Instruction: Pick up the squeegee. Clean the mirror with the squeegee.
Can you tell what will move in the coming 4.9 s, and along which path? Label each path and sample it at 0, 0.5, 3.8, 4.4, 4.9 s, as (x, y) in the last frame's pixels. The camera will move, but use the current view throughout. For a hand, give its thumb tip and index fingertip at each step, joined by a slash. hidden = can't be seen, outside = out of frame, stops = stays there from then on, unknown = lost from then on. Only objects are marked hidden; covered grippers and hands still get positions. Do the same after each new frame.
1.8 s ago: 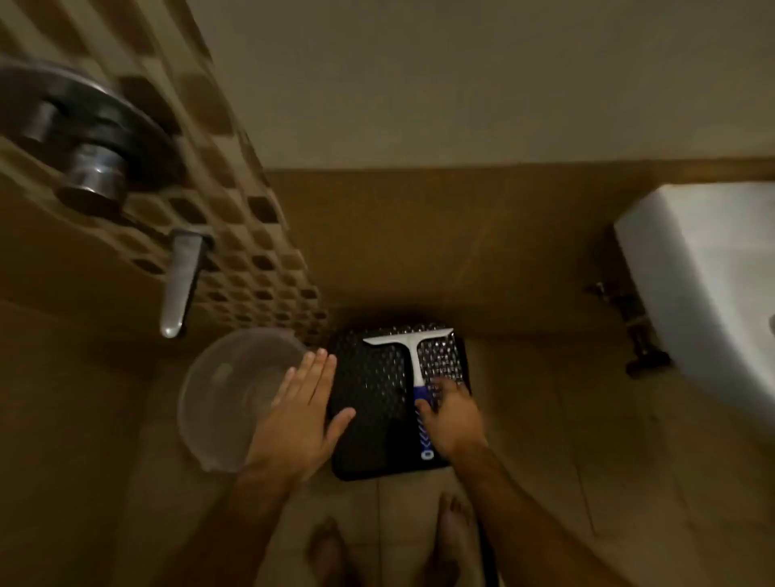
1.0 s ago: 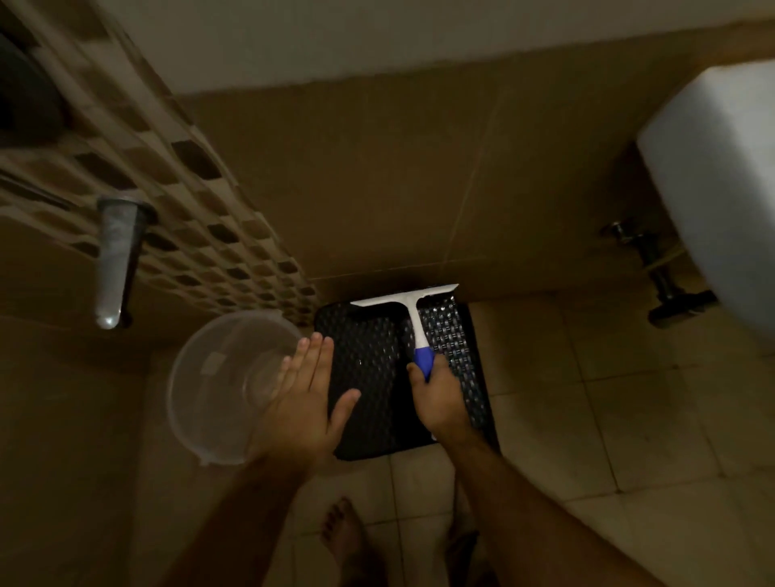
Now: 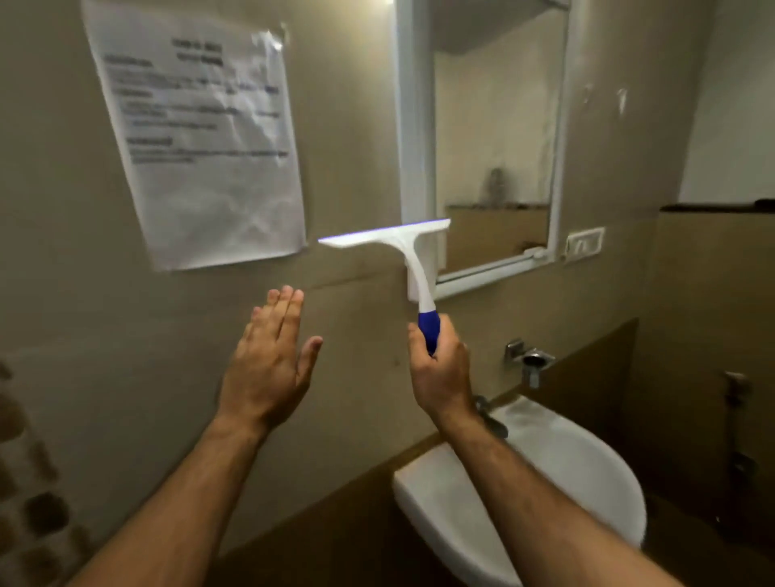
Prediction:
white squeegee with blue handle: (425, 300) (526, 133) (520, 114) (522, 90) (519, 81)
left hand: (314, 337)/(298, 297) (420, 143)/(412, 91) (424, 102)/(408, 73) (421, 69)/(404, 63) (418, 65)/(398, 38)
right hand: (412, 327)/(416, 340) (538, 133)/(501, 163) (523, 120)/(507, 149) (526, 93)/(504, 125) (522, 86)/(501, 114)

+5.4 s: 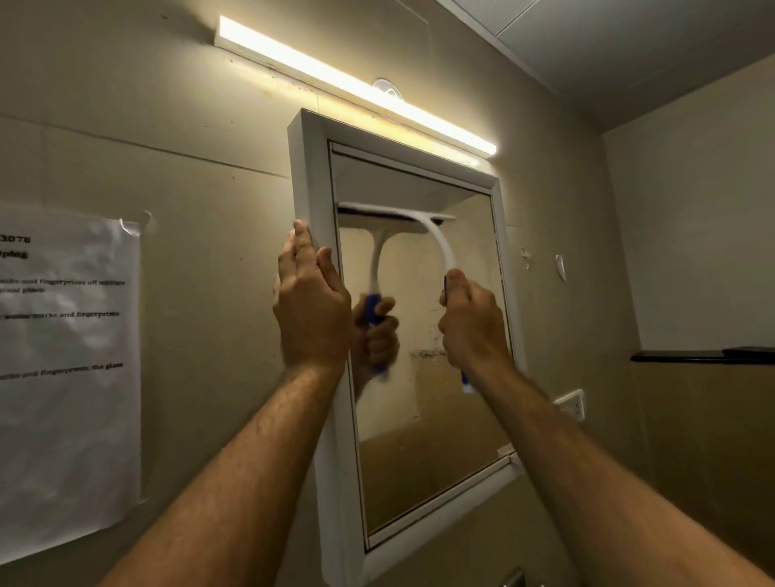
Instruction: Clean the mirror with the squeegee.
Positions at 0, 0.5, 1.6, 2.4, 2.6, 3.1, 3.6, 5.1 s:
white squeegee with blue handle: (449, 261) (450, 276) (463, 357) (465, 372) (454, 326) (465, 366) (470, 398) (467, 430)
left hand: (323, 249)/(299, 222) (323, 251)/(300, 226) (316, 291)/(299, 260) (311, 303)/(298, 279) (310, 303)/(298, 281) (313, 308)/(305, 287) (312, 310)/(304, 287) (317, 335)/(306, 310)
right hand: (455, 265)/(437, 297) (453, 282)/(438, 317) (466, 366)/(452, 400) (467, 379)/(453, 408) (457, 336)/(441, 365) (459, 370)/(454, 424) (473, 410)/(458, 436) (461, 464)/(464, 477)

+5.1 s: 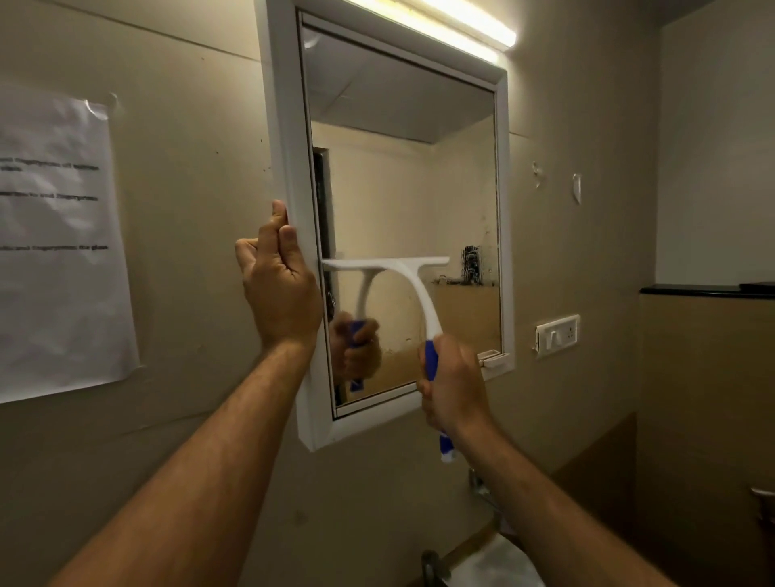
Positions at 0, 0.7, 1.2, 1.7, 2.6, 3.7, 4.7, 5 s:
white squeegee with blue handle: (432, 326) (434, 345) (436, 363) (438, 370) (435, 356) (455, 391) (457, 435) (440, 358)
left hand: (286, 226)/(277, 203) (285, 229)/(280, 208) (285, 258)/(277, 232) (286, 261)/(284, 239) (287, 265)/(285, 250) (288, 275)/(287, 264) stops
right hand: (424, 354)/(424, 364) (430, 359)/(418, 379) (430, 391)/(405, 387) (439, 380)/(424, 404) (430, 375)/(419, 393) (462, 403)/(449, 429) (456, 454)/(448, 474) (436, 371)/(424, 397)

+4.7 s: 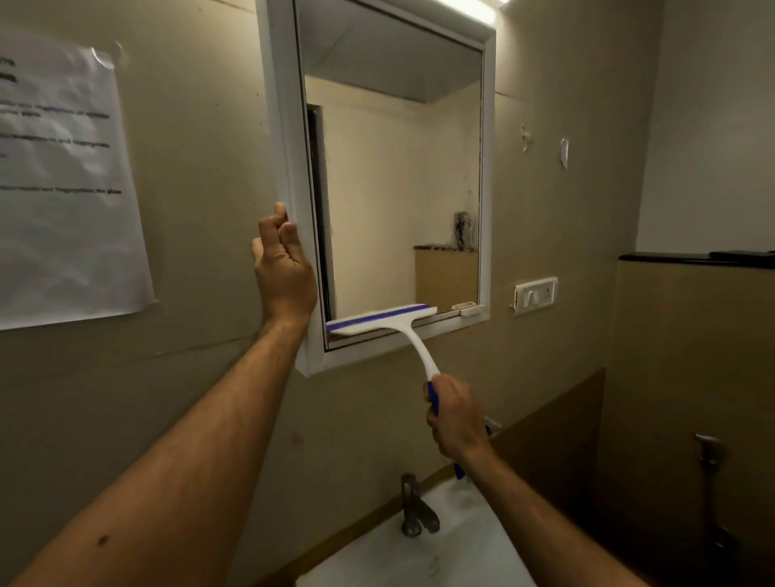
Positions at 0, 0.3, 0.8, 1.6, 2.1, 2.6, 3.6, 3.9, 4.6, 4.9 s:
white squeegee with blue handle: (430, 367) (416, 299) (428, 275) (416, 303) (419, 261) (417, 224) (460, 135) (448, 111) (444, 138) (441, 111)
left hand: (285, 224)/(285, 217) (285, 226)/(285, 219) (296, 142)/(273, 131) (299, 126)/(273, 110) (299, 127)/(273, 114) (299, 125)/(271, 114) (299, 129)/(273, 121) stops
right hand: (429, 382)/(421, 398) (412, 309)/(402, 331) (418, 295)/(415, 309) (414, 314)/(404, 337) (422, 268)/(409, 291) (417, 231)/(406, 241) (467, 143)/(455, 155) (460, 116)/(452, 131) (455, 141)/(447, 158) (455, 113)/(447, 129)

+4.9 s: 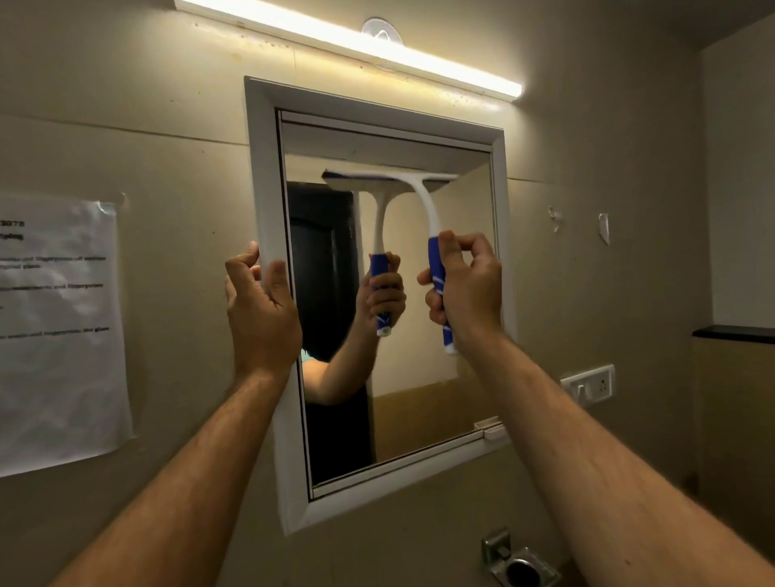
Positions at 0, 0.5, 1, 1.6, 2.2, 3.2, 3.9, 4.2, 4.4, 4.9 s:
white squeegee with blue handle: (434, 228) (423, 258) (391, 274) (401, 332) (409, 416) (414, 455) (419, 521) (415, 464) (417, 529) (425, 545)
left hand: (276, 261)/(252, 251) (279, 261)/(257, 255) (277, 260)/(258, 256) (275, 264)/(261, 255) (266, 307)/(252, 280) (261, 350)/(255, 319) (262, 377)/(263, 350) (261, 377)/(263, 355) (262, 376)/(261, 351) (261, 380)/(262, 358)
right hand: (448, 231)/(443, 244) (433, 263)/(407, 289) (402, 278)/(375, 305) (410, 356)/(386, 372) (424, 448)/(400, 440) (427, 483)/(401, 499) (430, 543)/(405, 564) (421, 478)/(393, 493) (425, 545)/(402, 571) (429, 556)/outside

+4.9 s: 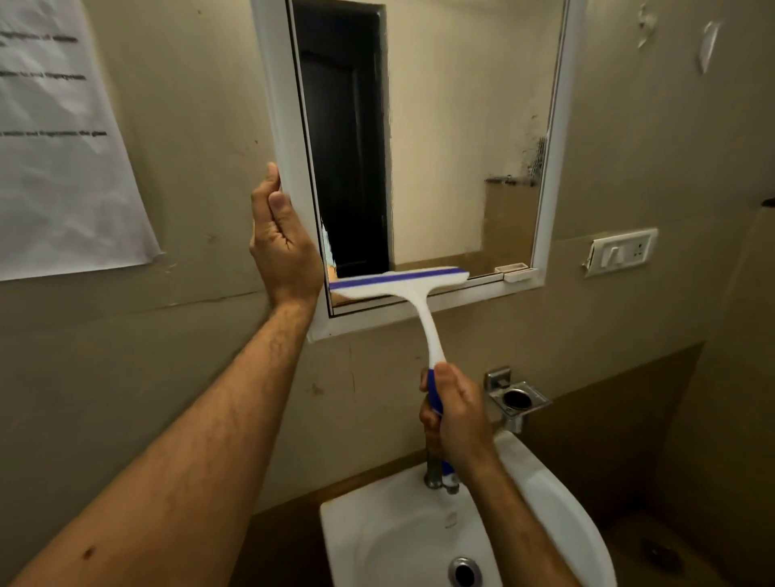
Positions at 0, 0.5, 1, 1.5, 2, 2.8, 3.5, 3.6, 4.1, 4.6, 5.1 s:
white squeegee with blue handle: (435, 353) (434, 347) (433, 357) (441, 362) (465, 351) (514, 231) outside outside outside outside (551, 74)
left hand: (273, 193)/(274, 176) (276, 199)/(278, 182) (275, 201)/(279, 185) (278, 201)/(283, 186) (272, 199)/(279, 185) outside outside outside outside outside outside
right hand: (438, 361)/(420, 388) (436, 352)/(418, 379) (436, 363)/(421, 393) (444, 369)/(430, 399) (471, 357)/(453, 386) (521, 234)/(498, 272) (573, 8)/(564, 2) outside outside outside (578, 84)/(565, 51)

